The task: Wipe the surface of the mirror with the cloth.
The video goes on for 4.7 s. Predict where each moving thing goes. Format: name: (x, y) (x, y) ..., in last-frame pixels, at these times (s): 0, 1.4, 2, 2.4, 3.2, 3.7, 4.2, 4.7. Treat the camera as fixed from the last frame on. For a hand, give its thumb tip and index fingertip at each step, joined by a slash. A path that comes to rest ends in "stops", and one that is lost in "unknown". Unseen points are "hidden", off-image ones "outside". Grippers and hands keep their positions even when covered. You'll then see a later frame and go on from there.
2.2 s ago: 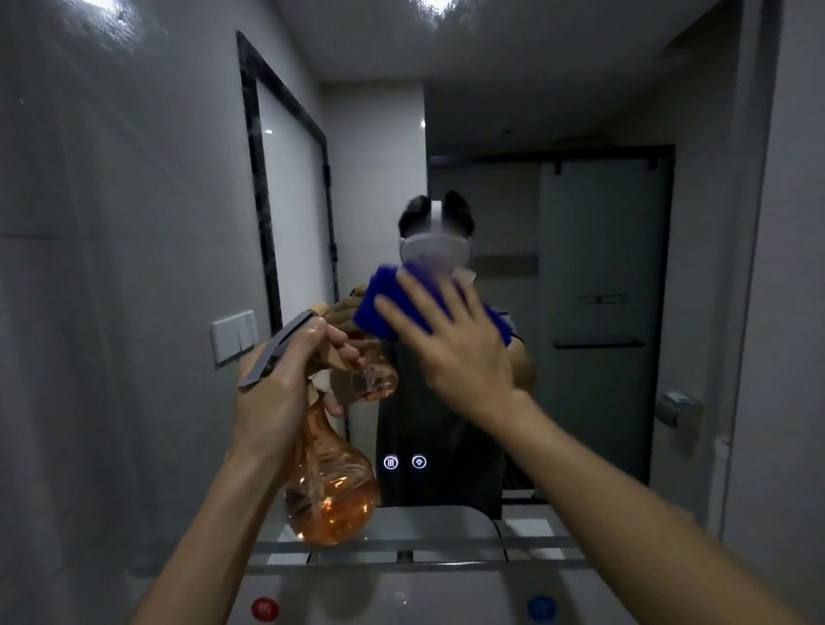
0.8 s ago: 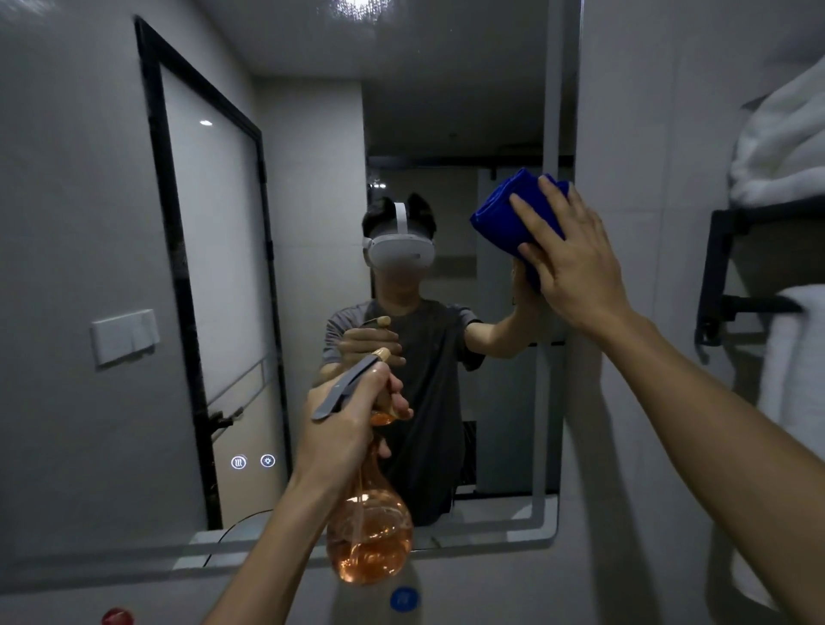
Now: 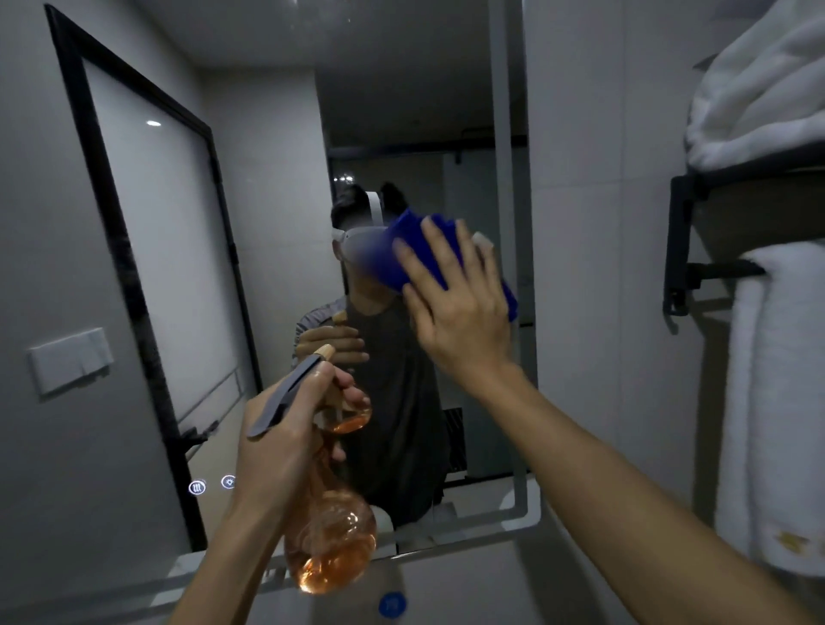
orange spray bottle: (327, 503) (364, 505) (387, 606) outside outside outside outside outside
blue cloth: (432, 262) (508, 193) (503, 368) (504, 401) (503, 411) (396, 516) (511, 413) (410, 469)
left hand: (325, 367)/(348, 377) (367, 375)/(389, 387) (389, 463)/(407, 478) (396, 525)/(412, 536) (387, 521)/(402, 531) (312, 527)/(336, 535) (342, 518)/(361, 526) (299, 525)/(321, 535)
right hand: (410, 284)/(410, 239) (515, 219)/(513, 169) (510, 399)/(501, 358) (503, 436)/(502, 390) (497, 432)/(496, 391) (388, 543)/(362, 509) (511, 414)/(517, 384) (404, 495)/(393, 460)

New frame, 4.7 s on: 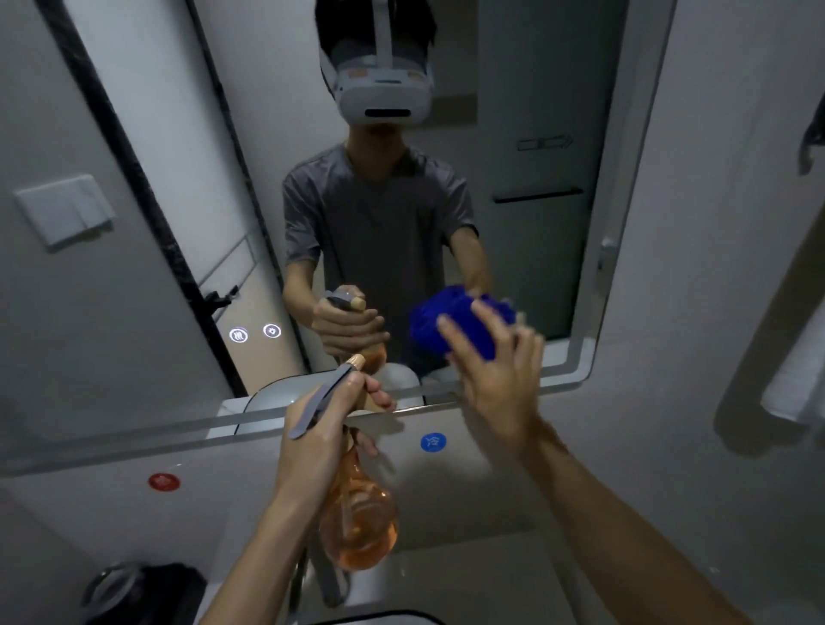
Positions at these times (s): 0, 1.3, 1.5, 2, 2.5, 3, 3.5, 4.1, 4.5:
orange spray bottle: (355, 490) (255, 540) (225, 522) (164, 526) (115, 512) (49, 532) (78, 529) (26, 563) outside
blue cloth: (462, 325) (463, 259) (412, 192) (328, 403) (358, 335) (225, 390) (286, 395) (232, 415) (49, 195)
left hand: (357, 371)/(379, 382) (258, 410)/(287, 428) (228, 400)/(263, 407) (158, 403)/(202, 407) (119, 393)/(153, 405) (58, 405)/(93, 416) (80, 410)/(120, 413) (32, 431)/(71, 439) outside
right hand: (452, 350)/(447, 313) (454, 266)/(470, 225) (398, 198)/(414, 149) (325, 426)/(297, 398) (348, 348)/(356, 316) (221, 410)/(190, 388) (299, 411)/(264, 386) (245, 447)/(190, 408) (62, 230)/outside

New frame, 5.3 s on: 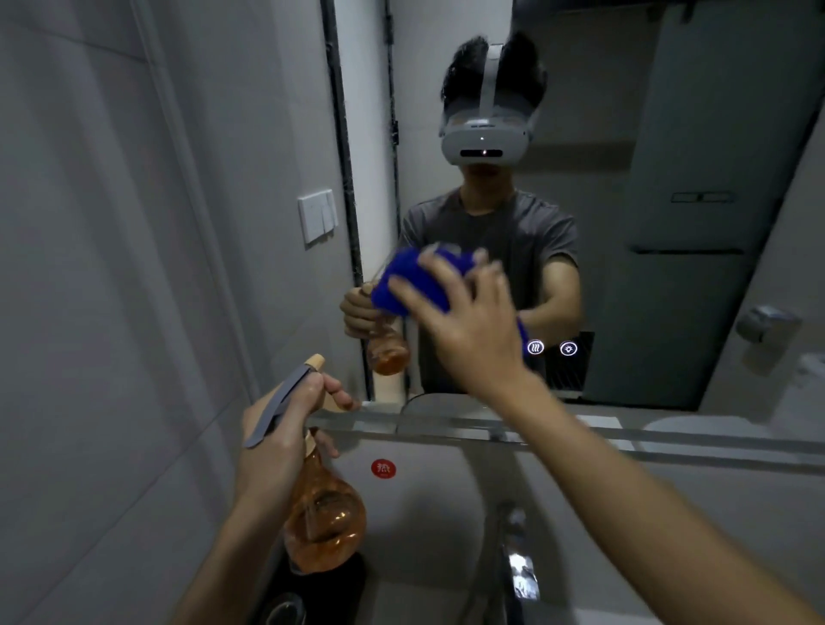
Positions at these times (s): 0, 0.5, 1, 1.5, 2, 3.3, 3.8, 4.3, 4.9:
orange spray bottle: (318, 487) (300, 514) (245, 548) (218, 528) (198, 523) hidden (133, 203) (178, 62) (571, 19)
blue cloth: (436, 286) (403, 321) (412, 350) (349, 229) (374, 432) hidden outside outside outside
left hand: (318, 373)/(339, 388) (307, 392)/(331, 407) (252, 418)/(274, 435) (229, 399)/(249, 408) (192, 399)/(218, 406) unknown
right hand: (434, 309)/(406, 273) (399, 344)/(365, 305) (411, 370)/(373, 334) (341, 255)/(322, 204) (372, 458)/(333, 436) unknown

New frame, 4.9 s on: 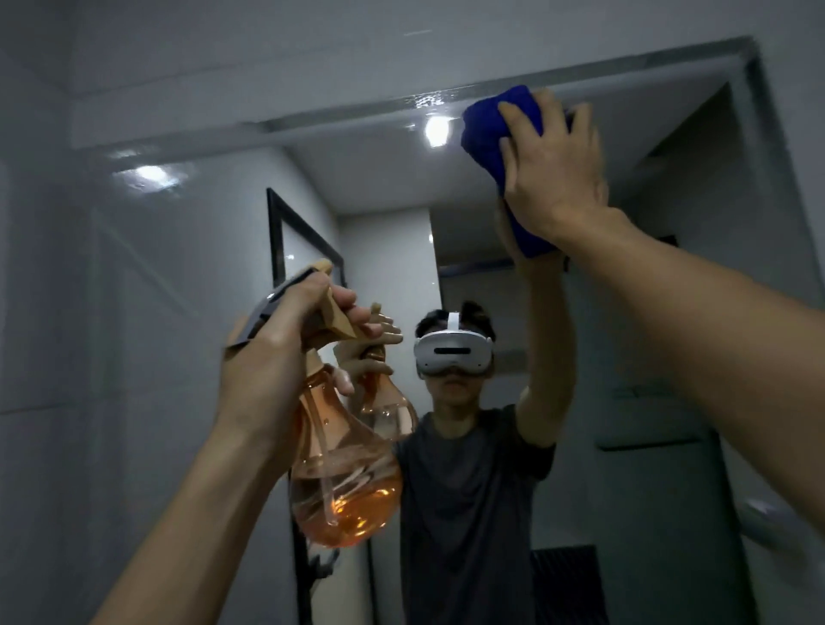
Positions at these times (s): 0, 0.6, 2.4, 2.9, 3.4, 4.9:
orange spray bottle: (333, 436) (608, 429) hidden outside outside outside
blue cloth: (514, 155) (695, 141) (137, 368) (112, 504) (191, 510) (804, 433)
left hand: (324, 274)/(357, 299) (601, 266)/(602, 284) unknown
right hand: (509, 139)/(513, 100) (700, 119)/(701, 81) (106, 399)/(80, 331) (58, 568)/(36, 483) (189, 543)/(148, 485) (799, 438)/(798, 386)

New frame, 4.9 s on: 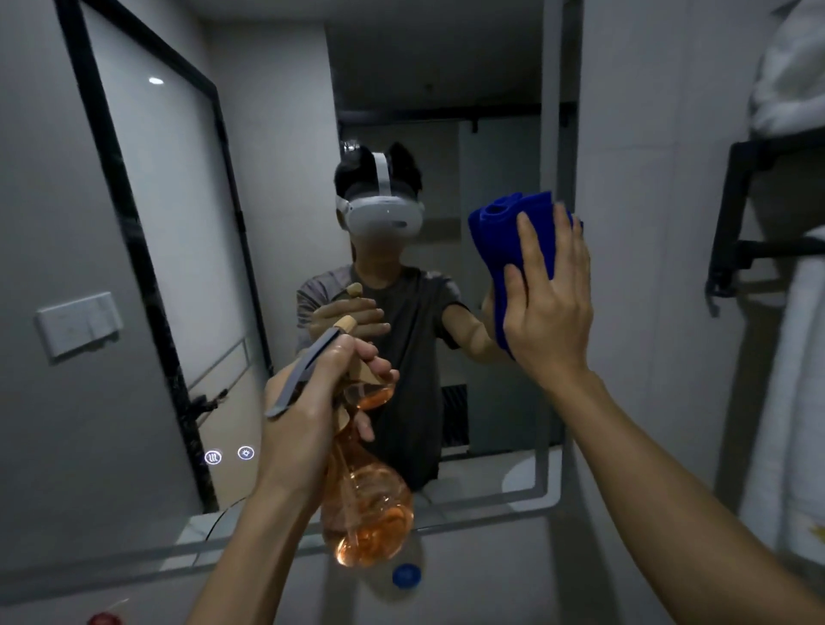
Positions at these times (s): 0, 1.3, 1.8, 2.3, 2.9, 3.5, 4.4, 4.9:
orange spray bottle: (357, 470) (114, 595) outside outside outside outside outside outside
blue cloth: (522, 258) (313, 471) (380, 470) (505, 444) (308, 504) (88, 462) (9, 567) outside
left hand: (349, 343)/(374, 350) (126, 452)/(163, 467) (234, 508)/(263, 510) (349, 508)/(373, 517) (136, 563)/(164, 559) outside outside unknown
right hand: (517, 262)/(530, 216) (318, 500)/(296, 464) (384, 495)/(370, 460) (496, 464)/(506, 430) (306, 518)/(279, 492) (89, 478)/(43, 450) outside unknown

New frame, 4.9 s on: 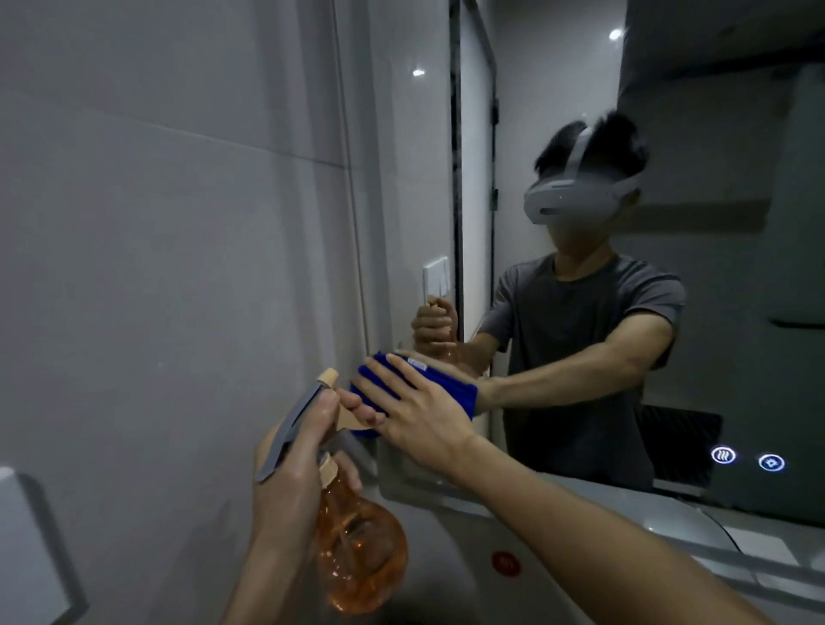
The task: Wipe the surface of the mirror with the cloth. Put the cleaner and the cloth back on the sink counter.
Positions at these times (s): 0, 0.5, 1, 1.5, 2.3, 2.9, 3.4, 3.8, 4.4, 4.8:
orange spray bottle: (384, 556) (385, 534) outside hidden outside outside outside outside outside outside
blue cloth: (482, 410) (494, 316) outside outside outside outside outside outside outside outside

